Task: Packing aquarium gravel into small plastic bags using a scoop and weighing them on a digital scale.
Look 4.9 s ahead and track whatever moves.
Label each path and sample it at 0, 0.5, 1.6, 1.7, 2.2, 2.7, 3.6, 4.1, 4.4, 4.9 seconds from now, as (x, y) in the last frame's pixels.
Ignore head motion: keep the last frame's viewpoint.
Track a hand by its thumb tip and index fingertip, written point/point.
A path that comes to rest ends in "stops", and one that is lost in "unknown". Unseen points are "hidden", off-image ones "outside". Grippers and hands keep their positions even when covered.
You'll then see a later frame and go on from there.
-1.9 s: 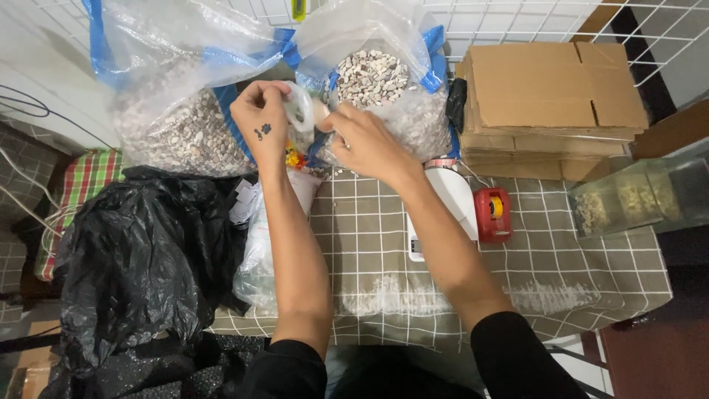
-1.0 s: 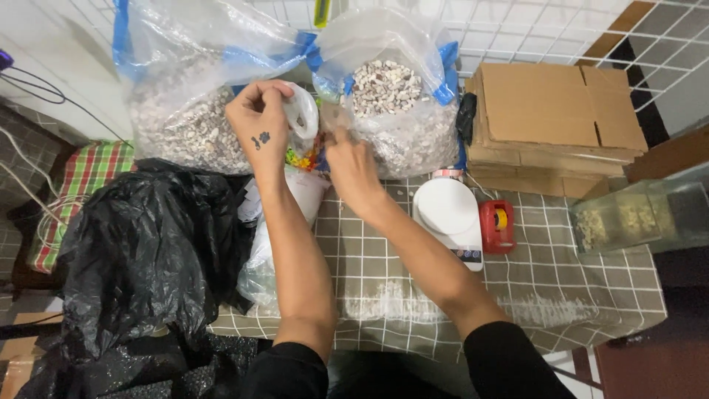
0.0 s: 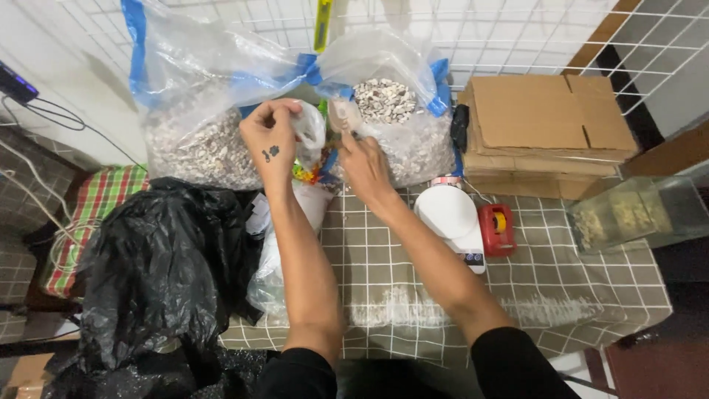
pale pink plastic scoop: (346, 117) (380, 86) (362, 108) (364, 107) (379, 84) (404, 93) (352, 115) (355, 120) (361, 111) (362, 103)
small clear plastic bag: (309, 133) (342, 127) (348, 135) (349, 137) (349, 128) (332, 146) (332, 142) (337, 142) stops
left hand: (282, 116)/(304, 112) (317, 111)/(337, 95) (343, 103)/(345, 84) (344, 106)/(349, 88) (334, 119)/(344, 88) (312, 119)/(325, 106) (313, 109)/(322, 98) (321, 111)/(332, 96) (326, 115)/(327, 90) (331, 121)/(332, 89)
right hand: (344, 154)/(344, 154) (389, 121)/(378, 115) (383, 136)/(379, 119) (383, 123)/(379, 114) (414, 92)/(407, 86) (429, 84)/(424, 80) (373, 121)/(363, 109) (366, 135)/(365, 111) (376, 126)/(374, 102) (379, 113)/(377, 96)

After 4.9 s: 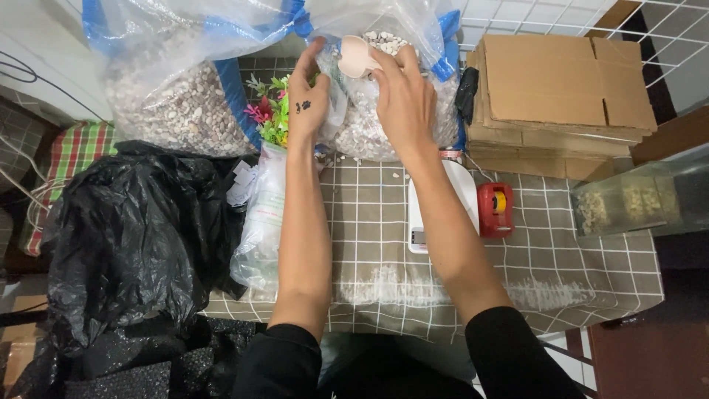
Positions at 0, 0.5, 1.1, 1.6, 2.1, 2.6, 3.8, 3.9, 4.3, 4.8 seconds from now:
pale pink plastic scoop: (358, 58) (361, 57) (380, 46) (441, 61) (430, 67) (394, 61) (388, 83) (380, 85) (354, 81) (359, 64)
small clear plastic bag: (332, 105) (334, 104) (331, 107) (330, 115) (340, 129) (355, 150) (336, 131) (336, 132) (336, 122) (332, 115)
left hand: (322, 78)/(323, 39) (320, 81)/(320, 38) (316, 77)/(316, 41) (317, 93)/(302, 77) (329, 102)/(333, 100) (344, 121)/(359, 122) (324, 94)/(340, 95) (322, 97)/(337, 93) (322, 85)/(331, 71) (317, 82)/(332, 61)
right hand: (377, 72)/(375, 50) (385, 69)/(376, 50) (409, 64)/(402, 45) (464, 58)/(457, 57) (453, 66)/(444, 62) (413, 67)/(405, 60) (414, 73)/(407, 75) (401, 75)/(397, 75) (369, 88)/(367, 77) (373, 77)/(376, 55)

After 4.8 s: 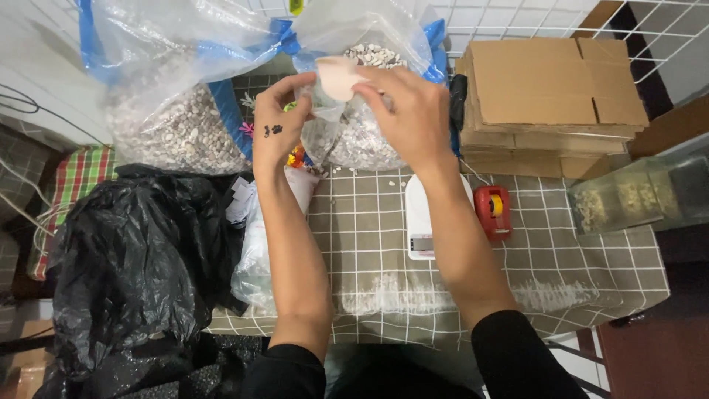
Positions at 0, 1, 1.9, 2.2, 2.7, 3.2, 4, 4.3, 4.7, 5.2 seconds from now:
pale pink plastic scoop: (342, 79) (407, 54) (396, 52) (392, 53) (404, 83) (402, 75) (422, 59) (408, 60) (352, 90) (439, 60)
small clear plastic bag: (321, 129) (337, 133) (330, 127) (329, 128) (327, 131) (349, 136) (341, 134) (340, 134) (337, 136) (345, 138)
left hand: (304, 98)/(318, 77) (330, 114)/(353, 104) (311, 112)/(336, 105) (306, 110)/(329, 104) (298, 121)/(331, 108) (341, 105)/(352, 93) (328, 107)/(340, 86) (332, 109)/(341, 87) (325, 110)/(336, 86) (335, 110)/(364, 79)
right hand: (357, 90)/(358, 69) (431, 55)/(423, 43) (409, 61)/(409, 50) (405, 65)/(402, 53) (422, 62)/(423, 64) (430, 49)/(429, 70) (463, 38)/(458, 54) (454, 32)/(449, 51) (355, 88)/(359, 91) (460, 35)/(458, 49)

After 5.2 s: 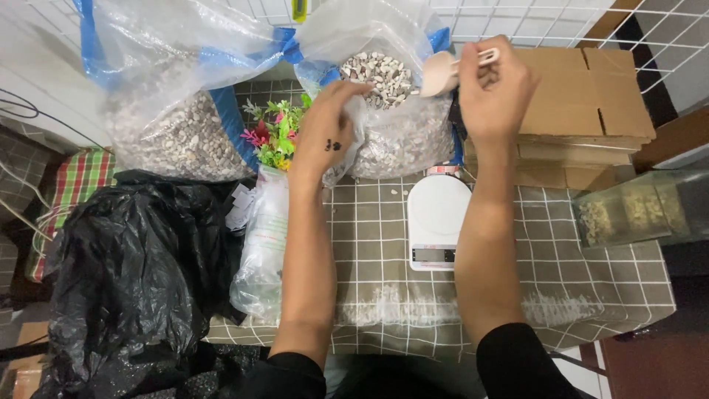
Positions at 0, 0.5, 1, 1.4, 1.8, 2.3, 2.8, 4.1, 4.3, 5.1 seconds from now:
pale pink plastic scoop: (444, 71) (412, 76) (365, 66) (396, 90) (387, 61) (416, 77) (405, 81) (372, 76) (410, 83) (420, 72)
small clear plastic bag: (348, 147) (347, 159) (341, 155) (340, 159) (341, 157) (338, 156) (335, 152) (340, 136) stops
left hand: (338, 119)/(368, 88) (342, 137)/(376, 123) (326, 129)/(353, 119) (328, 134)/(354, 135) (322, 130)/(351, 116) (317, 131)/(340, 134) (315, 130)/(342, 116) (321, 96)/(335, 80) stops
right hand: (466, 46)/(464, 60) (420, 56)/(424, 70) (380, 87)/(374, 66) (412, 88)/(402, 84) (404, 81)/(397, 62) (443, 50)/(434, 60) (441, 54)/(427, 72) (399, 67)/(394, 70) (440, 45)/(433, 58) (464, 45)/(447, 61)

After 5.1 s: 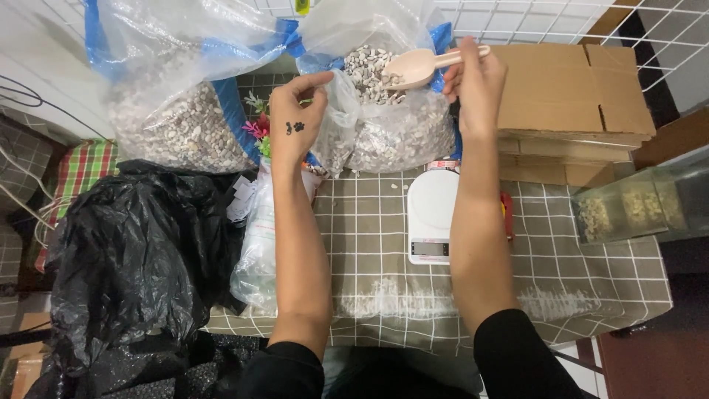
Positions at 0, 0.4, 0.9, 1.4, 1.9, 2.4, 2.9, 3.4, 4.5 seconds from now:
pale pink plastic scoop: (421, 67) (386, 64) (376, 66) (374, 68) (390, 83) (417, 63) (363, 79) (388, 65) (402, 114)
small clear plastic bag: (337, 130) (336, 129) (337, 130) (336, 130) (336, 130) (336, 130) (336, 135) (334, 130) (479, 186)
left hand: (320, 89)/(334, 74) (323, 88)/(336, 73) (319, 88)/(333, 73) (318, 90)/(333, 77) (316, 89)/(333, 76) (319, 88)/(334, 77) (322, 89)/(334, 75) (319, 92)/(332, 76) (425, 149)/(447, 127)
right hand: (465, 39)/(448, 55) (437, 36)/(419, 50) (405, 50)/(400, 55) (401, 64)/(391, 56) (418, 52)/(411, 63) (466, 40)/(445, 52) (384, 61)/(382, 67) (399, 64)/(394, 59) (499, 174)/(488, 159)

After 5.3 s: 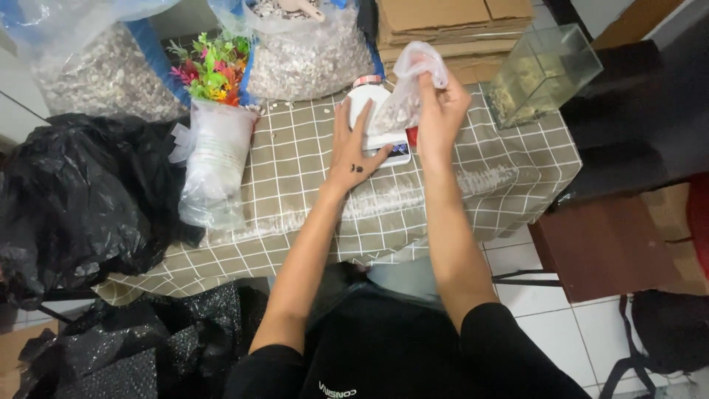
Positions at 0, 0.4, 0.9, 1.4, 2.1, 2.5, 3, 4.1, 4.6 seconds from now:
pale pink plastic scoop: (299, 4) (299, 4) (299, 4) (299, 4) (299, 4) outside outside (400, 19) (414, 48)
small clear plastic bag: (407, 93) (407, 86) (406, 83) (385, 88) (380, 81) stops
left hand: (390, 145)/(369, 101) (397, 150)/(370, 96) (343, 92)/(350, 85) (316, 86)/(311, 60) (341, 91)/(345, 75) (325, 85)/(332, 61) (331, 42)/(314, 4) (346, 63)/(344, 42) (383, 86)/(374, 48)
right hand: (422, 73)/(416, 65) (423, 69)/(420, 59) (418, 69)/(416, 58) (396, 70)/(395, 59) (425, 67)/(440, 48) (326, 11)/outside outside (448, 33)/(438, 33) (474, 39)/(455, 42)

